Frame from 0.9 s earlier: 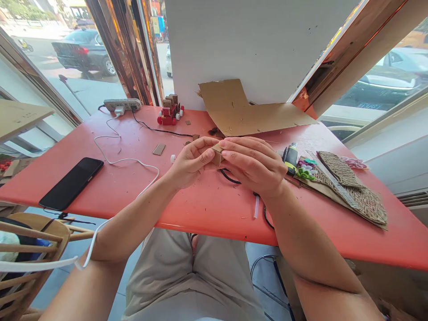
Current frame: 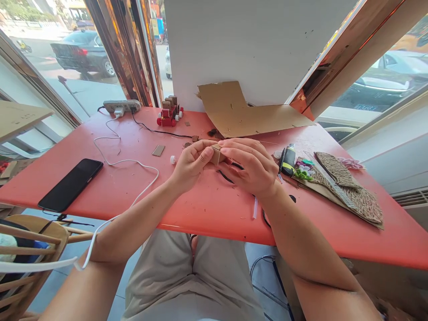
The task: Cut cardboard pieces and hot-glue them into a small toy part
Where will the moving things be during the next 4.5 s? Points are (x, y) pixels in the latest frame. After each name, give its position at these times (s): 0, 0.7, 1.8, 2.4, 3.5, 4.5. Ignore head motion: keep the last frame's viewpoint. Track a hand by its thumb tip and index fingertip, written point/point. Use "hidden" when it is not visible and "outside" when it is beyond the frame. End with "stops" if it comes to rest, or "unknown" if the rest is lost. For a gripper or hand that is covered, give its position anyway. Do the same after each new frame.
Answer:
small cardboard and red toy part: (215, 156) (213, 152) (215, 154) (214, 153) (211, 151) (210, 146)
small folded cardboard piece: (221, 154) (220, 153) (219, 150) (220, 149) (217, 150) (217, 146)
left hand: (216, 145)/(221, 151) (220, 146)/(221, 156) (233, 166)/(215, 147) (230, 163)/(216, 146) (217, 139)/(218, 151) (208, 141)/(215, 145)
right hand: (216, 161)/(212, 155) (214, 156)/(212, 151) (215, 158)/(212, 152) (215, 157)/(211, 152) (214, 155)/(208, 143) (210, 153)/(208, 144)

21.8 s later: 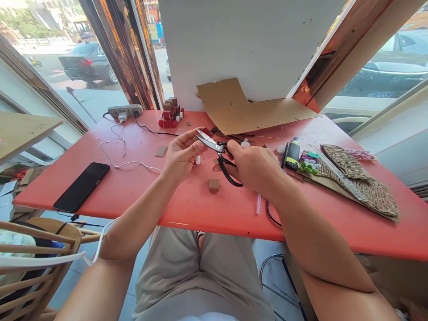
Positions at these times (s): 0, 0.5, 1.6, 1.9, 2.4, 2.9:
small cardboard and red toy part: (201, 136) (201, 135) (196, 133) (199, 135) (213, 149) (212, 151)
small folded cardboard piece: (214, 185) (214, 185) (214, 185) (213, 184) (227, 149) (222, 152)
black-handled scissors: (222, 152) (222, 151) (225, 163) (230, 170) stops
left hand: (205, 140)/(202, 130) (206, 139)/(199, 130) (198, 127)/(195, 126) (200, 130)/(196, 127) (216, 145)/(215, 146) (218, 152)/(217, 149)
right hand: (218, 159)/(225, 154) (216, 157)/(225, 153) (231, 167)/(228, 160) (218, 188)/(213, 187) (217, 153)/(213, 139) (214, 159)/(207, 143)

